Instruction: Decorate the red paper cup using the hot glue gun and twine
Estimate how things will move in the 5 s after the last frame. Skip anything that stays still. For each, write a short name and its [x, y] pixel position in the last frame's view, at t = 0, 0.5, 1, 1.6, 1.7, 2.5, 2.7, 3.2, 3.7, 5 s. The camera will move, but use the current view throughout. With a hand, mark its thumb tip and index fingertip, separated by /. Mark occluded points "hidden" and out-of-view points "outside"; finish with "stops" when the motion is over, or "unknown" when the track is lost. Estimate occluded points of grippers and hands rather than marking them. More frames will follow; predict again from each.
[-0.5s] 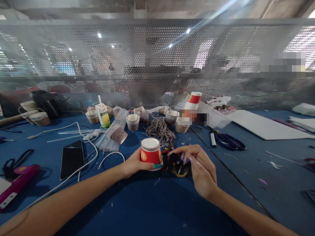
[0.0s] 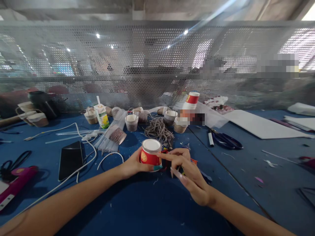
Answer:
blue hot glue gun: [192, 163] [192, 163] [192, 163] [192, 163] [192, 163] [192, 163] [192, 163] [192, 163] [192, 163] [185, 157]
left hand: [156, 168]/[154, 150] [155, 174]/[157, 152] [153, 170]/[156, 152] [155, 174]/[157, 153] [155, 174]/[157, 153] [153, 170]/[154, 150] [153, 170]/[154, 151] [153, 171]/[153, 151] [152, 167]/[153, 152] [151, 164]/[153, 151]
right hand: [176, 171]/[174, 176] [177, 169]/[175, 176] [185, 169]/[180, 175] [174, 177]/[169, 178] [175, 178]/[169, 178] [182, 166]/[180, 170] [180, 166]/[176, 168] [178, 155]/[174, 156] [170, 161]/[173, 173] [181, 159]/[191, 159]

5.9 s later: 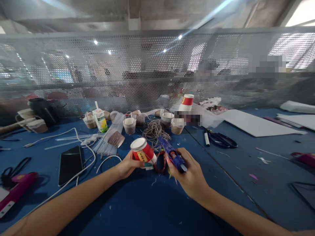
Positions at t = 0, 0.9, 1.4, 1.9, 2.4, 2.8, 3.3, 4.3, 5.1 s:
blue hot glue gun: [173, 155] [175, 151] [176, 152] [175, 156] [179, 163] [174, 168] [175, 167] [176, 167] [179, 164]
right hand: [170, 158]/[171, 156] [167, 155]/[167, 154] [167, 155]/[166, 154] [164, 159]/[165, 155] [168, 164]/[171, 166] [166, 167]/[169, 173] unknown

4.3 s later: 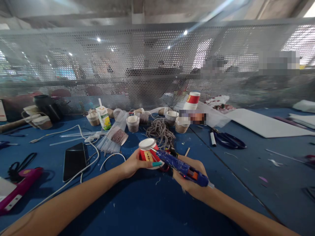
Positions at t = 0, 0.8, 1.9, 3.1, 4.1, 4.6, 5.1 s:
blue hot glue gun: [182, 167] [186, 165] [182, 151] stops
right hand: [175, 168]/[183, 175] [177, 165]/[183, 173] [177, 155]/[186, 151] [172, 178]/[165, 179] [176, 157]/[171, 158] [188, 160]/[186, 152] [178, 172]/[172, 168]

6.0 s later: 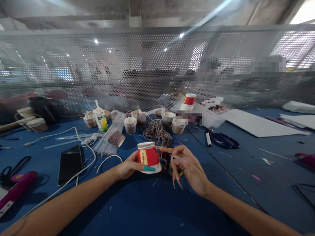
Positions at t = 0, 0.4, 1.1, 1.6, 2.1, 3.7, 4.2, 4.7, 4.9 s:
left hand: [147, 168]/[155, 150] [148, 169]/[153, 153] [152, 173]/[155, 151] [153, 174]/[153, 153] [153, 173]/[154, 152] [152, 176]/[153, 155] [152, 174]/[154, 155] stops
right hand: [178, 156]/[176, 157] [188, 146]/[186, 146] [178, 166]/[173, 169] [172, 181]/[168, 183] [187, 167]/[180, 173] [173, 181]/[167, 181] [187, 165]/[179, 170] [173, 179]/[168, 181] [180, 166]/[173, 174]

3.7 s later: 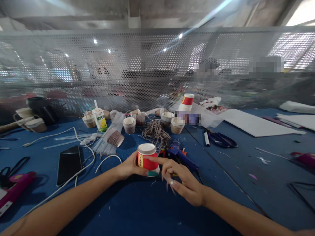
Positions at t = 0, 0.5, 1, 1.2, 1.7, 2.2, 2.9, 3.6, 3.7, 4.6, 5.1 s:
blue hot glue gun: [182, 156] [182, 156] [182, 156] [182, 156] [182, 156] [182, 156] [182, 156] [177, 150] [177, 150] [177, 152] [177, 144]
left hand: [150, 176]/[152, 154] [151, 173]/[153, 155] [152, 174]/[152, 154] [151, 173]/[153, 153] [148, 173]/[152, 154] [150, 172]/[153, 155] [149, 169]/[154, 154] [149, 164]/[150, 149] [148, 161]/[150, 148] [148, 167]/[148, 151] [146, 162]/[149, 148]
right hand: [171, 179]/[166, 180] [185, 164]/[177, 169] [171, 177]/[166, 179] [178, 164]/[171, 173] [168, 178]/[167, 183] [168, 178]/[163, 179] [185, 151]/[183, 164] [177, 151]/[179, 148] [177, 154]/[181, 150] [182, 157]/[186, 152] [174, 149]/[173, 147]

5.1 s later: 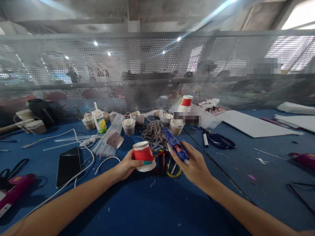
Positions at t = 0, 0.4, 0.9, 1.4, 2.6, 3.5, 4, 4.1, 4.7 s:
blue hot glue gun: [176, 146] [177, 154] [173, 166] [170, 166] [173, 165] stops
right hand: [173, 150]/[172, 148] [169, 156]/[168, 155] [165, 167]/[168, 171] [167, 166]/[171, 173] [169, 167]/[178, 173] [171, 168]/[178, 174] stops

